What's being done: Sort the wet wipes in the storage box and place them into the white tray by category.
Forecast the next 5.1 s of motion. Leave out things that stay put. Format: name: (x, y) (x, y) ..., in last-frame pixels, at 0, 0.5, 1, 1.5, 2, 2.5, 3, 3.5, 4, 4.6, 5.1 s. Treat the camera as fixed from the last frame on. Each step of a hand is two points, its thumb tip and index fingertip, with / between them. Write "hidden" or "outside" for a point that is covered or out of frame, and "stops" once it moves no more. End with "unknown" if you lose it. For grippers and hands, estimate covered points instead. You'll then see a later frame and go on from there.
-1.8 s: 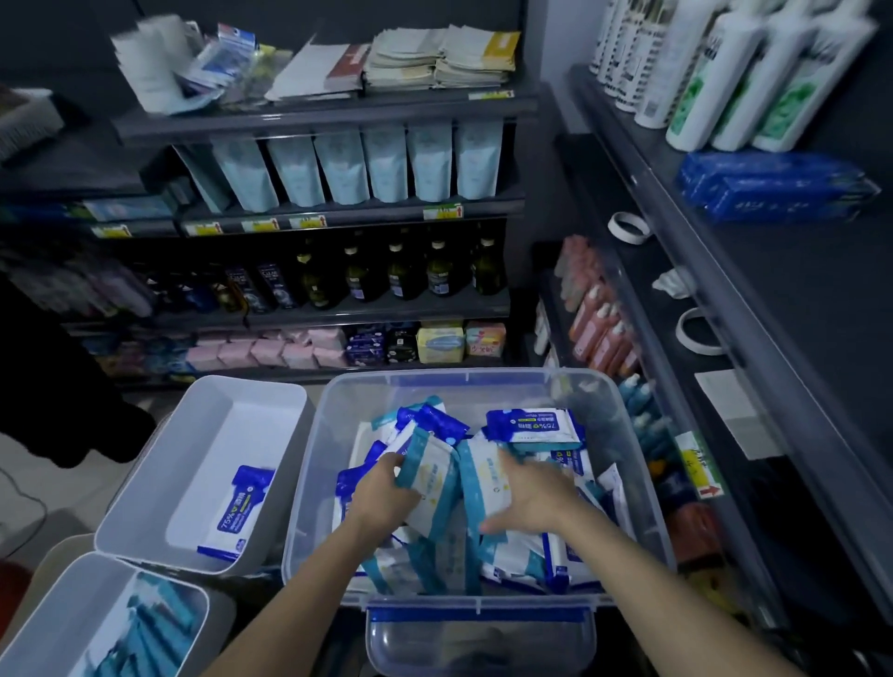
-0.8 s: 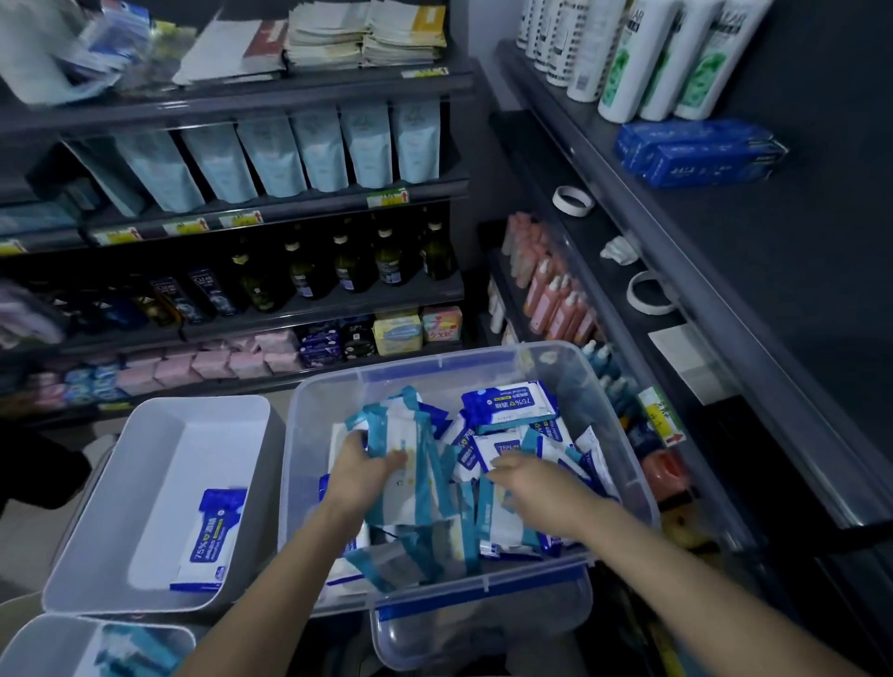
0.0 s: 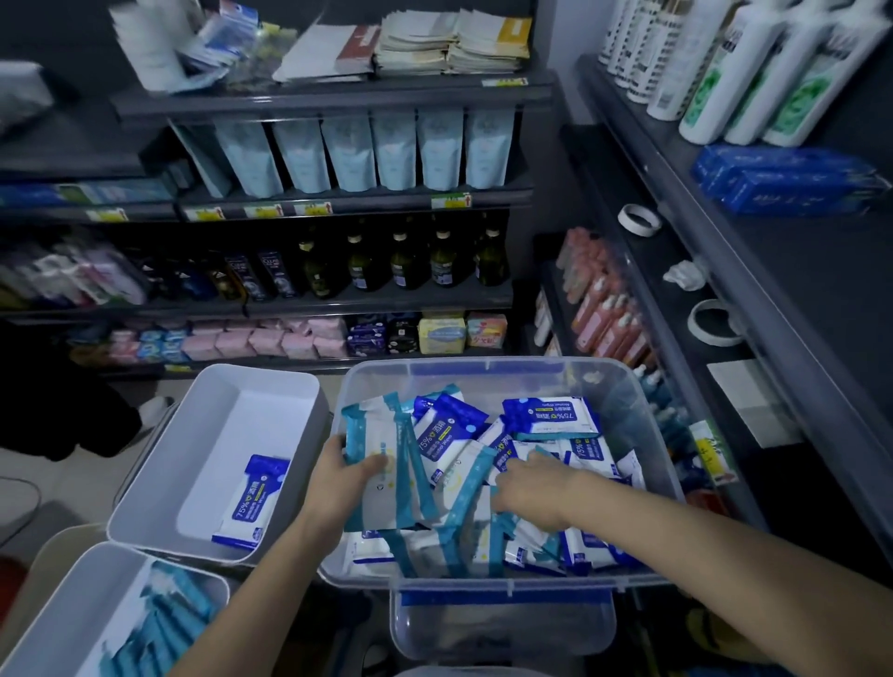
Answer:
bunch of teal and white wipe packs: (385, 463) (389, 467) (312, 481) (50, 636) outside outside outside outside stops
bunch of teal and white wipe packs: (519, 519) (493, 454) (398, 450) (193, 553) (128, 657) outside outside outside stops
stack of teal and white wipe packs: hidden hidden hidden hidden hidden hidden hidden hidden (425, 549) (429, 530) (435, 492)
left hand: (384, 454)/(366, 439) (387, 455)/(367, 444) (316, 464)/(293, 453) (62, 611)/(37, 601) outside outside outside (116, 644)/(96, 617) (356, 497)/(346, 465) (412, 497)/(409, 504) (415, 453)/(411, 451)
right hand: (534, 494)/(508, 499) (488, 429)/(484, 419) (403, 431)/(395, 421) (174, 555)/(166, 533) (100, 663)/(94, 650) outside outside (155, 601)/(151, 587) (442, 488)/(436, 479) (483, 505)/(501, 504) (493, 467)/(493, 477)

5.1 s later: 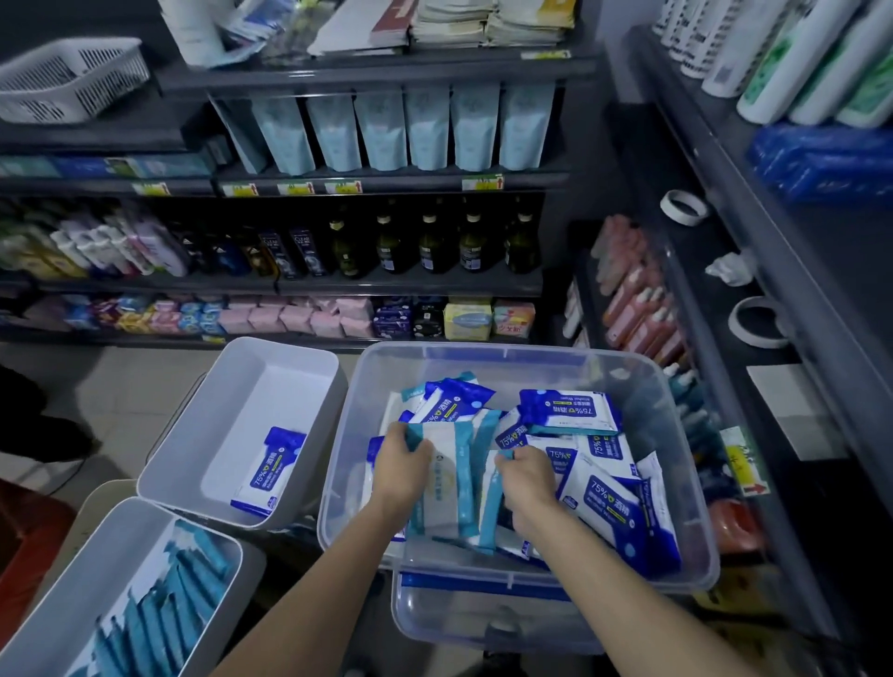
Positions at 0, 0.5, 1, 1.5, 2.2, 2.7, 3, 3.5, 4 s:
stack of teal and white wipe packs: (441, 479) (447, 473) (496, 432) (427, 434) (410, 441) (365, 432) (145, 467) outside outside
teal and white wipe pack: hidden hidden hidden (557, 426) (538, 397) (419, 394) (252, 449) (46, 666) outside
left hand: (424, 437)/(420, 435) (422, 430)/(422, 431) (514, 442)/(506, 424) (434, 440)/(425, 427) (417, 441)/(407, 429) (384, 423)/(379, 410) (231, 437)/(245, 426) (10, 632)/outside outside
right hand: (503, 458)/(502, 468) (460, 429)/(471, 432) (510, 407)/(497, 390) (582, 420)/(583, 416) (559, 389)/(560, 391) (445, 384)/(444, 393) (248, 517)/(266, 517) (185, 565)/(191, 559) (204, 578)/(220, 563)

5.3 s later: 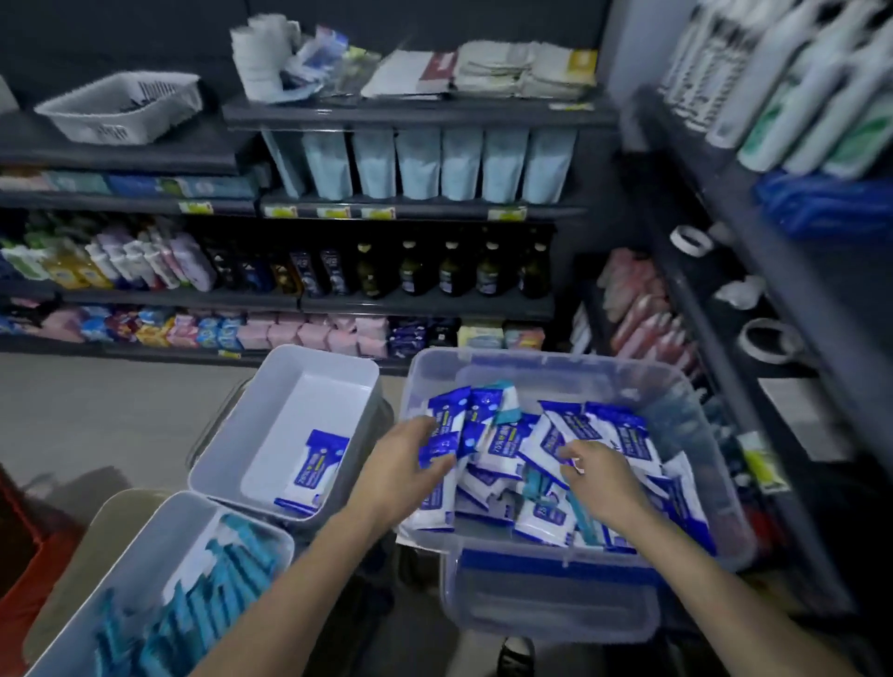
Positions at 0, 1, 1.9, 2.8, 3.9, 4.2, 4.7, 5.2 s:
bunch of blue and white alcohol wipe packs: (441, 440) (442, 409) (452, 409) (455, 396) (285, 399) (269, 399) (279, 433) (263, 451)
bunch of blue and white alcohol wipe packs: (565, 436) (565, 436) (552, 431) (550, 367) (355, 361) (319, 400) (323, 408) (325, 410)
left hand: (452, 452)/(436, 419) (434, 439)/(431, 427) (471, 420)/(452, 407) (459, 395)/(455, 386) (277, 384)/(272, 369) (246, 414)/(248, 398) (288, 431)/(287, 413) (325, 390)/(321, 368)
right hand: (563, 463)/(560, 453) (566, 471)/(585, 416) (540, 455)/(564, 419) (574, 386)/(564, 367) (361, 360)/(352, 346) (316, 396)/(312, 388) (311, 410)/(315, 403) (364, 381)/(357, 373)

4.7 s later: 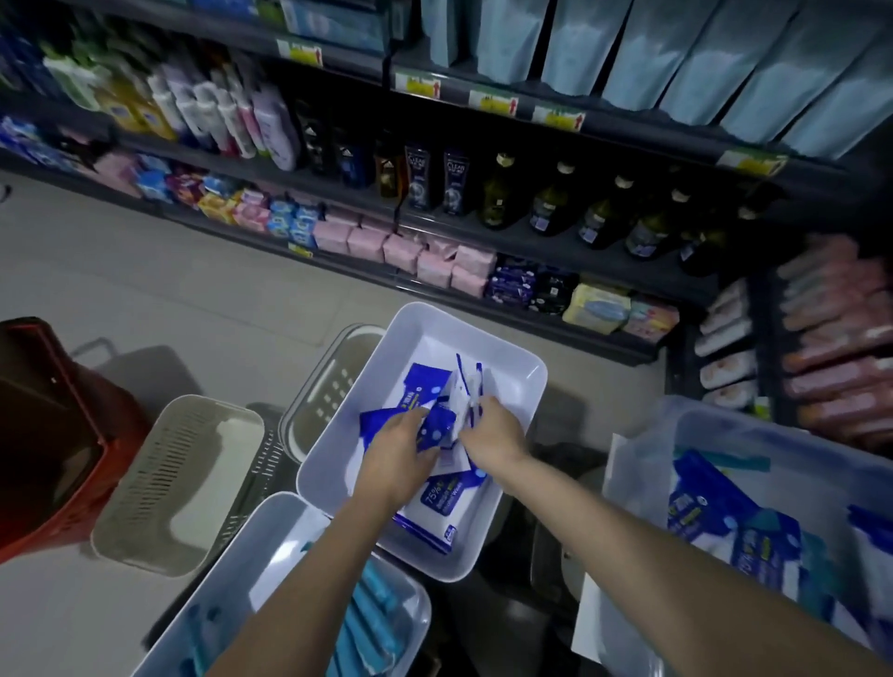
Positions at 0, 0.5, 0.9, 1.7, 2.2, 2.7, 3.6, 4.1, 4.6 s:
bunch of blue and white alcohol wipe packs: (405, 426) (382, 445) stops
bunch of blue and white alcohol wipe packs: hidden hidden (805, 584) (736, 558) (770, 599) (777, 568) (791, 585) (783, 580) (805, 574)
left hand: (435, 447)/(429, 413) (546, 452)/(531, 404) (791, 556)/(763, 499) (764, 571)/(684, 534) (799, 616)/(738, 576) (820, 610)/(758, 550) (792, 559)/(794, 550) (855, 577)/(754, 521) (818, 543)/(830, 538)
right hand: (469, 425)/(468, 410) (605, 448)/(587, 427) (847, 584)/(816, 563) (829, 598)/(822, 592) (811, 623)/(804, 592) outside outside outside outside

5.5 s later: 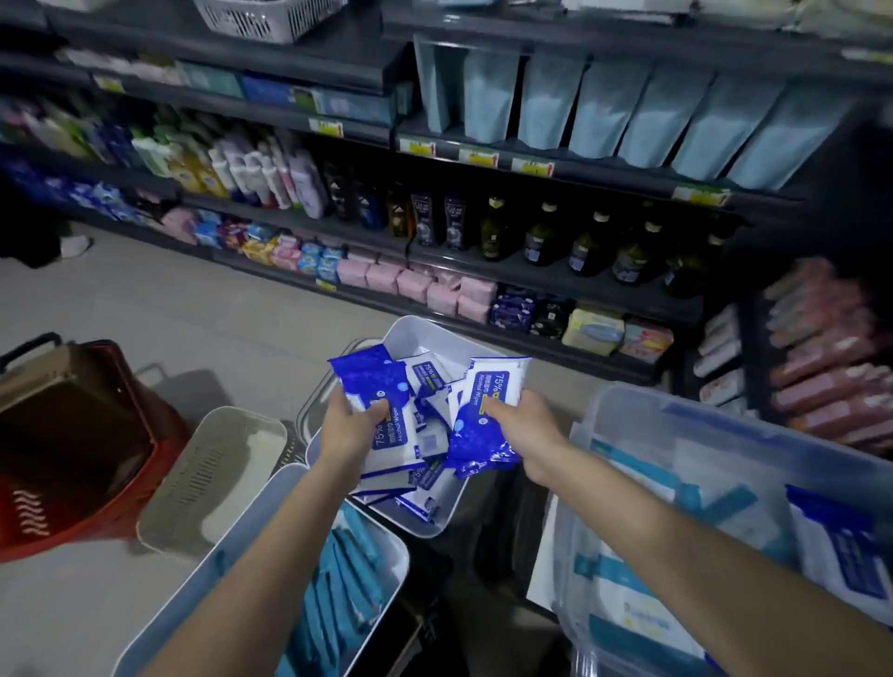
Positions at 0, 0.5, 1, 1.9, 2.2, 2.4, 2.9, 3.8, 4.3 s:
bunch of blue and white alcohol wipe packs: (380, 412) (407, 422) (418, 420) (387, 405) stops
bunch of blue and white alcohol wipe packs: (486, 415) (450, 432) (458, 425) (439, 419) stops
bunch of blue and white alcohol wipe packs: (840, 551) (840, 551) (840, 551) (840, 551) (821, 542) (832, 552) outside outside outside
bunch of blue and white alcohol wipe packs: (745, 632) (745, 632) (745, 632) (745, 632) (745, 632) (745, 632) (745, 632) (806, 631) (834, 618)
bunch of teal and white wipe packs: (738, 538) (738, 538) (738, 538) (738, 538) (738, 538) (744, 543) (688, 491) stops
left hand: (385, 401)/(371, 384) (402, 408)/(396, 386) (434, 397)/(430, 377) (675, 514)/(656, 483) (679, 534)/(656, 507) (721, 553)/(714, 531) (749, 596)/(746, 557) (849, 609)/(809, 608) outside/(841, 615)
right hand: (485, 402)/(481, 399) (439, 412)/(450, 413) (480, 402)/(480, 397) (849, 570)/(860, 566) (803, 547)/(855, 535) (802, 555)/(833, 557) outside outside outside

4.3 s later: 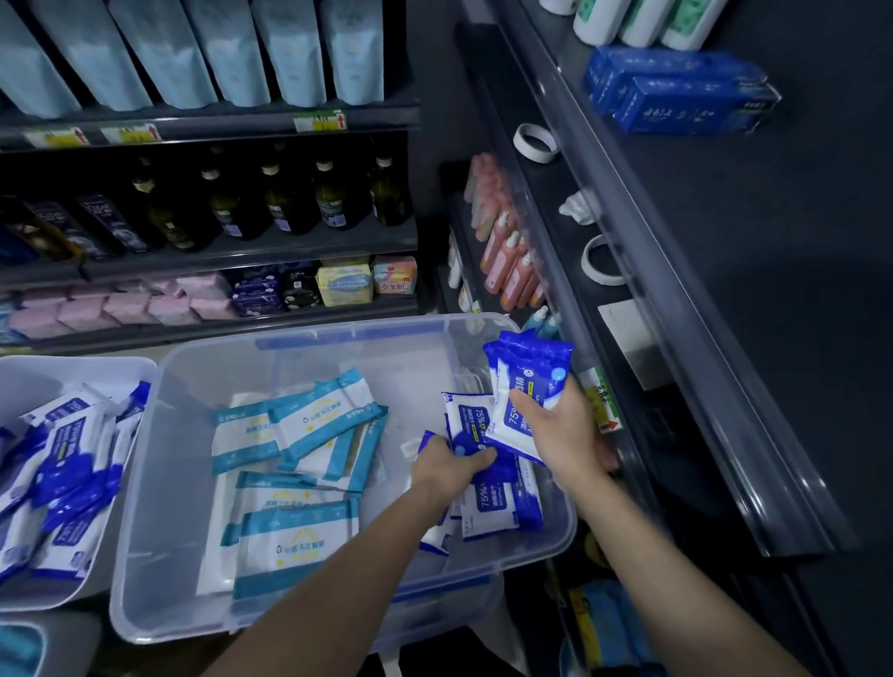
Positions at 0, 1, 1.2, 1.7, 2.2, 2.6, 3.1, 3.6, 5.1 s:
bunch of blue and white alcohol wipe packs: (526, 391) (355, 372) (250, 382) (59, 458) (76, 458) (62, 449) (73, 450) stops
bunch of blue and white alcohol wipe packs: (467, 454) (258, 392) (113, 410) outside (17, 485) outside outside stops
bunch of teal and white wipe packs: (325, 416) (325, 416) (325, 416) (325, 416) (325, 416) (325, 416) (325, 416) (325, 416) (102, 422)
left hand: (496, 453)/(464, 450) (253, 408)/(236, 382) (94, 425)/(67, 402) outside outside outside (124, 421)/(120, 378) (316, 408)/(302, 386) (138, 435)/(96, 411)
right hand: (514, 393)/(526, 376) (330, 374)/(336, 356) (205, 390)/(198, 375) (10, 464)/(8, 452) (23, 455)/(25, 444) (2, 441)/(22, 409) (238, 423)/(235, 402) (389, 444)/(397, 427) (285, 557)/(292, 509)

